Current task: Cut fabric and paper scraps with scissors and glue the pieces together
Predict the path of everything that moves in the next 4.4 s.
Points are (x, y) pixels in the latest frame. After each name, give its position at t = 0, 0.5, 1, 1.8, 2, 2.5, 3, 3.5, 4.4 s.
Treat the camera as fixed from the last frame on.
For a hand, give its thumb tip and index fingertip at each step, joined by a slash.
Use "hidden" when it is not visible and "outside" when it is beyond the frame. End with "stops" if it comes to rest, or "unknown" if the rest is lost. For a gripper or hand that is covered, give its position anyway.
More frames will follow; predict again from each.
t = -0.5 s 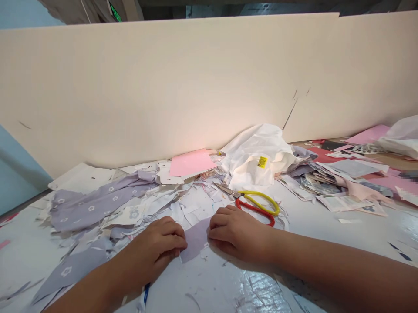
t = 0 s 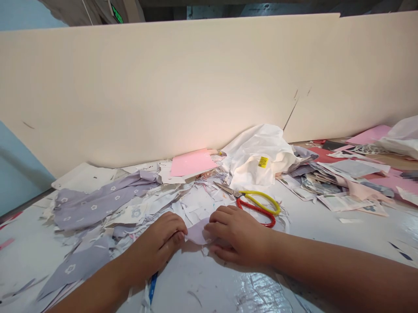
small lilac floral fabric piece with pink paper backing: (197, 233) (204, 231) (212, 221) (192, 244) (191, 242) (192, 238) (184, 230) (207, 256) (204, 236)
left hand: (184, 232)/(186, 241) (191, 227)/(199, 230) (193, 234)/(186, 247) (191, 236)/(192, 219) (190, 234)/(190, 216) (193, 228)/(187, 215) (182, 221)/(179, 210) (205, 244)/(202, 235) (191, 240)/(185, 224)
right hand: (215, 250)/(209, 238) (208, 221)/(214, 226) (213, 215)/(217, 212) (213, 218)/(215, 223) (225, 216)/(215, 220) (207, 235)/(210, 238) (229, 232)/(226, 222) (207, 217)/(215, 221) (222, 226)/(220, 214)

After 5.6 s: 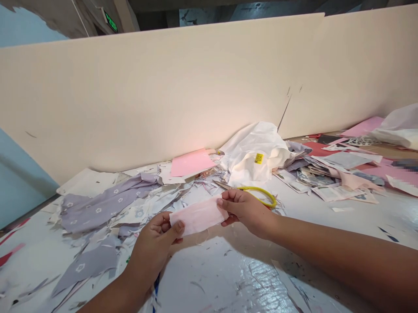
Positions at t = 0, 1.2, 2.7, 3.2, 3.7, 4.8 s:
small lilac floral fabric piece with pink paper backing: (199, 217) (201, 216) (198, 216) (200, 218) (198, 227) (199, 233)
left hand: (187, 220)/(182, 223) (184, 219)/(175, 220) (171, 224)/(176, 224) (180, 223)/(169, 221) (185, 226)/(180, 227) (187, 236)/(186, 228)
right hand: (216, 199)/(221, 205) (217, 199)/(223, 203) (220, 210)/(229, 202) (218, 213)/(233, 204) (216, 218)/(227, 209) (216, 225)/(220, 210)

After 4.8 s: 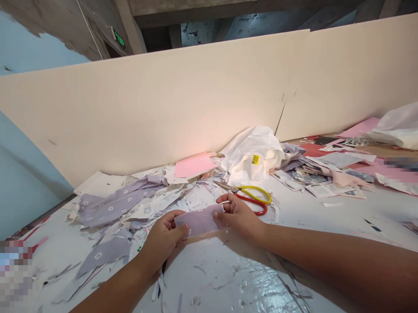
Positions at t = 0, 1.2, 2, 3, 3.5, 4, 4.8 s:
small lilac floral fabric piece with pink paper backing: (200, 222) (199, 222) (195, 217) (198, 216) (207, 213) (207, 215) (195, 214)
left hand: (190, 223)/(189, 218) (189, 220)/(187, 216) (186, 218)/(185, 211) (196, 224)/(186, 211) (158, 195)/(152, 184) (124, 190)/(121, 181) (192, 220)/(180, 206)
right hand: (215, 214)/(218, 203) (212, 219)/(213, 215) (211, 220)/(215, 215) (207, 228)/(211, 209) (210, 224)/(213, 210) (208, 227)/(211, 212) (207, 217)/(209, 214)

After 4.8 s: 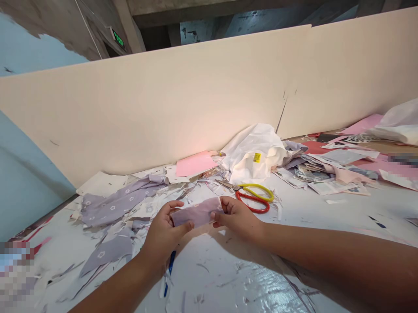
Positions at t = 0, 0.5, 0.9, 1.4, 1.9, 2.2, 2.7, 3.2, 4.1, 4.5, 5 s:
small lilac floral fabric piece with pink paper backing: (197, 213) (199, 213) (201, 211) (202, 216) (200, 212) (200, 211) (204, 218) (194, 211) (209, 210) (194, 206) (200, 221)
left hand: (195, 218)/(183, 205) (192, 216)/(183, 208) (189, 216)/(183, 210) (188, 217)/(185, 212) (186, 212)/(181, 209) (188, 215)/(185, 209) (197, 227)/(194, 219) (191, 219)/(185, 212) (199, 220)/(190, 213) (181, 209)/(173, 203) (170, 204)/(169, 200)
right hand: (209, 215)/(212, 213) (214, 207)/(220, 207) (218, 204)/(221, 203) (218, 204)/(219, 204) (216, 207)/(218, 205) (215, 206)/(220, 205) (214, 225)/(216, 204) (217, 212)/(221, 196) (213, 202)/(215, 201) (226, 208)/(223, 198) (252, 201)/(251, 193)

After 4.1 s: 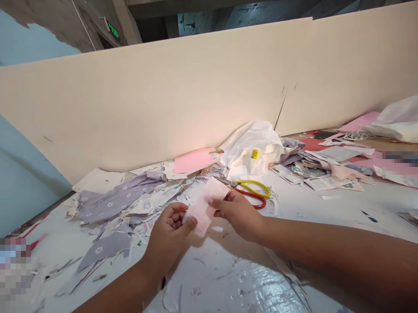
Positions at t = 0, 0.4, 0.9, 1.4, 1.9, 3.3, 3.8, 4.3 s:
small lilac floral fabric piece with pink paper backing: (206, 206) (191, 202) (197, 217) stops
scissors with red and yellow handles: (246, 190) (246, 190) (243, 192) (239, 176) (237, 195) (230, 182) (232, 179) (216, 172)
long white fabric strip: hidden hidden (165, 194) (165, 194) (168, 187) (158, 201) (151, 166) (170, 130)
left hand: (195, 215)/(186, 209) (178, 205)/(170, 199) (167, 200)/(166, 196) (157, 200)/(158, 196) (170, 173)/(168, 177) (166, 187)/(167, 190) (147, 125)/(142, 125) (149, 76)/(146, 80)
right hand: (210, 198)/(211, 197) (222, 203)/(220, 195) (249, 197)/(248, 189) (244, 183)/(245, 175) (244, 203)/(245, 193) (226, 186)/(236, 184) (223, 190)/(233, 189) (203, 172)/(210, 179)

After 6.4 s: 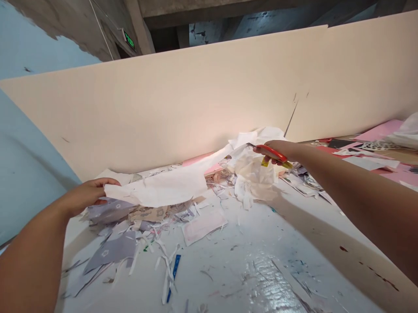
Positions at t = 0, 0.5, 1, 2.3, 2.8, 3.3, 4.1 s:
scissors with red and yellow handles: (265, 152) (267, 146) (238, 163) (263, 166) (270, 169) (278, 172) hidden
long white fabric strip: (168, 186) (155, 197) (136, 211) (139, 212) (145, 213) (144, 210) (148, 212)
right hand: (251, 151)/(263, 159) (259, 150)/(270, 150) (234, 161)/(236, 160) (252, 168)/(262, 169) unknown

